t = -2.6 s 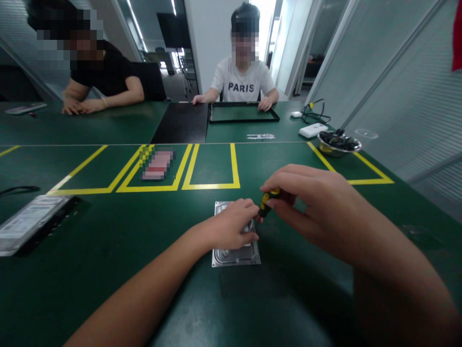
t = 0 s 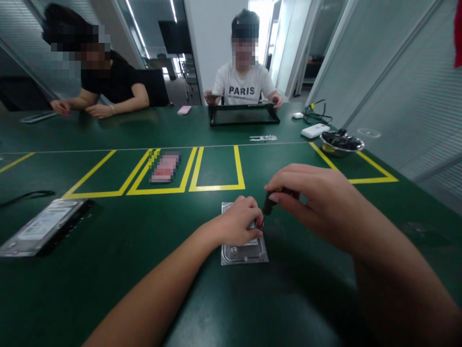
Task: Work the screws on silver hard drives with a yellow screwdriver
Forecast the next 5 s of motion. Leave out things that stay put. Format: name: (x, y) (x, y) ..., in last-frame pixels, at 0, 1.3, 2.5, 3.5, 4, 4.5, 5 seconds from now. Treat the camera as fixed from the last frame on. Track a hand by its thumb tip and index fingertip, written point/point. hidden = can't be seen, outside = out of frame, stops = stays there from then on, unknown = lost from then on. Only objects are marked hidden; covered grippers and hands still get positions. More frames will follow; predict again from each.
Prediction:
yellow and black screwdriver: (268, 205) (274, 204) (271, 205) (318, 207) (303, 208) (311, 202) (310, 201)
left hand: (261, 235)/(261, 228) (258, 236)/(262, 230) (262, 232)/(260, 229) (262, 232)/(261, 225) (265, 233)/(260, 227) (257, 271)/(259, 232) (252, 265)/(255, 229)
right hand: (279, 195)/(269, 197) (282, 195)/(270, 197) (276, 196)/(271, 197) (307, 212)/(305, 208) (299, 222)/(297, 219) (307, 218)/(302, 209) (307, 214)/(305, 204)

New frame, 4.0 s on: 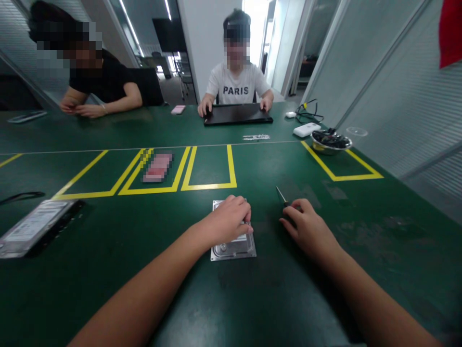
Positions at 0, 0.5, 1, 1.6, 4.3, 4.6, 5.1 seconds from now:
yellow and black screwdriver: (285, 203) (295, 198) (291, 199) stops
left hand: (252, 229)/(248, 223) (244, 265)/(246, 229) (239, 260)/(243, 225) (248, 258)/(247, 224) (245, 258)/(245, 223) stops
right hand: (285, 218)/(284, 216) (293, 214)/(289, 205) (295, 210)/(293, 201) (296, 210)/(291, 202) (371, 210)/(376, 217) (290, 206)/(289, 211) (247, 220)/(243, 224)

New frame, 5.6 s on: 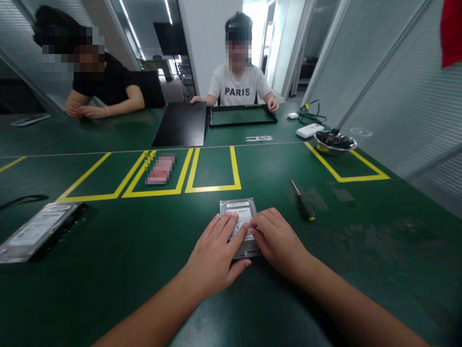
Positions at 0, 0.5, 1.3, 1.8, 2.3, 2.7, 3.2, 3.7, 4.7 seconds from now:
left hand: (248, 260)/(249, 225) (246, 257)/(247, 228) (234, 253)/(243, 250) (235, 251)/(243, 252) (238, 255)/(243, 255) (241, 254)/(247, 251) (227, 235)/(228, 235) (223, 230)/(223, 233) (220, 257)/(223, 262)
right hand: (252, 228)/(250, 232) (253, 229)/(251, 235) (244, 249)/(239, 257) (242, 249)/(242, 258) (242, 252)/(244, 261) (243, 248)/(246, 258) (243, 251)/(238, 244) (238, 259)/(231, 237) (239, 258)/(232, 237)

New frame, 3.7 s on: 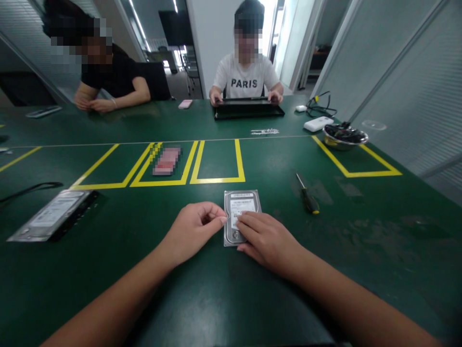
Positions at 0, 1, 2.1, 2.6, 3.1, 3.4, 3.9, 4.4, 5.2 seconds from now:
yellow and black screwdriver: (308, 196) (308, 196) (308, 196) (308, 196) (308, 196) (303, 192) (303, 191) (285, 188) (228, 218)
left hand: (227, 218)/(227, 221) (223, 244)/(226, 248) (224, 246)/(227, 250) (222, 244)/(226, 247) (223, 246)/(224, 249) (222, 246)/(225, 249) (223, 245)/(225, 247) (223, 246)/(225, 247) (222, 245)/(221, 247)
right hand: (241, 247)/(234, 226) (242, 246)/(235, 226) (242, 246)/(235, 226) (242, 246)/(235, 226) (243, 245)/(237, 225) (303, 209)/(309, 204) (307, 205)/(307, 197) (294, 184)/(290, 172) (221, 225)/(218, 213)

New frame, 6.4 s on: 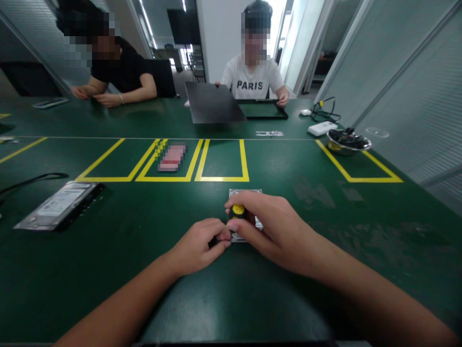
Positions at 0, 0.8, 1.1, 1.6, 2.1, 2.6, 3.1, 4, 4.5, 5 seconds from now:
yellow and black screwdriver: (236, 215) (233, 216) (236, 218) (232, 224) (236, 222) stops
right hand: (233, 224)/(227, 214) (242, 224)/(224, 207) (235, 229)/(230, 219) (242, 229)/(227, 221) (239, 225)/(228, 217) (239, 230)/(229, 220) (239, 231)/(227, 221) (236, 231)/(225, 216) (235, 231)/(225, 219) (237, 228)/(222, 216)

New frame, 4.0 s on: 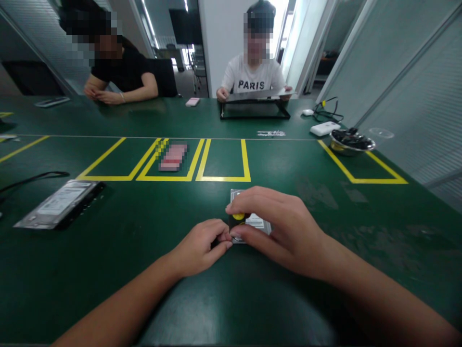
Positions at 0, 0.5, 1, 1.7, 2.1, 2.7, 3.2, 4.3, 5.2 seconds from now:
left hand: (228, 242)/(228, 243) (229, 242)/(227, 244) (227, 242)/(229, 241) (228, 243)/(229, 241) (227, 242)/(229, 241) (230, 243)/(229, 241) (229, 242)/(231, 232) stops
right hand: (239, 233)/(228, 218) (239, 232)/(228, 220) (241, 229)/(225, 217) (238, 232)/(224, 218) (236, 229)/(227, 218) (237, 230)/(230, 222) (235, 232)/(233, 226) (233, 236)/(229, 228) (240, 228)/(227, 218)

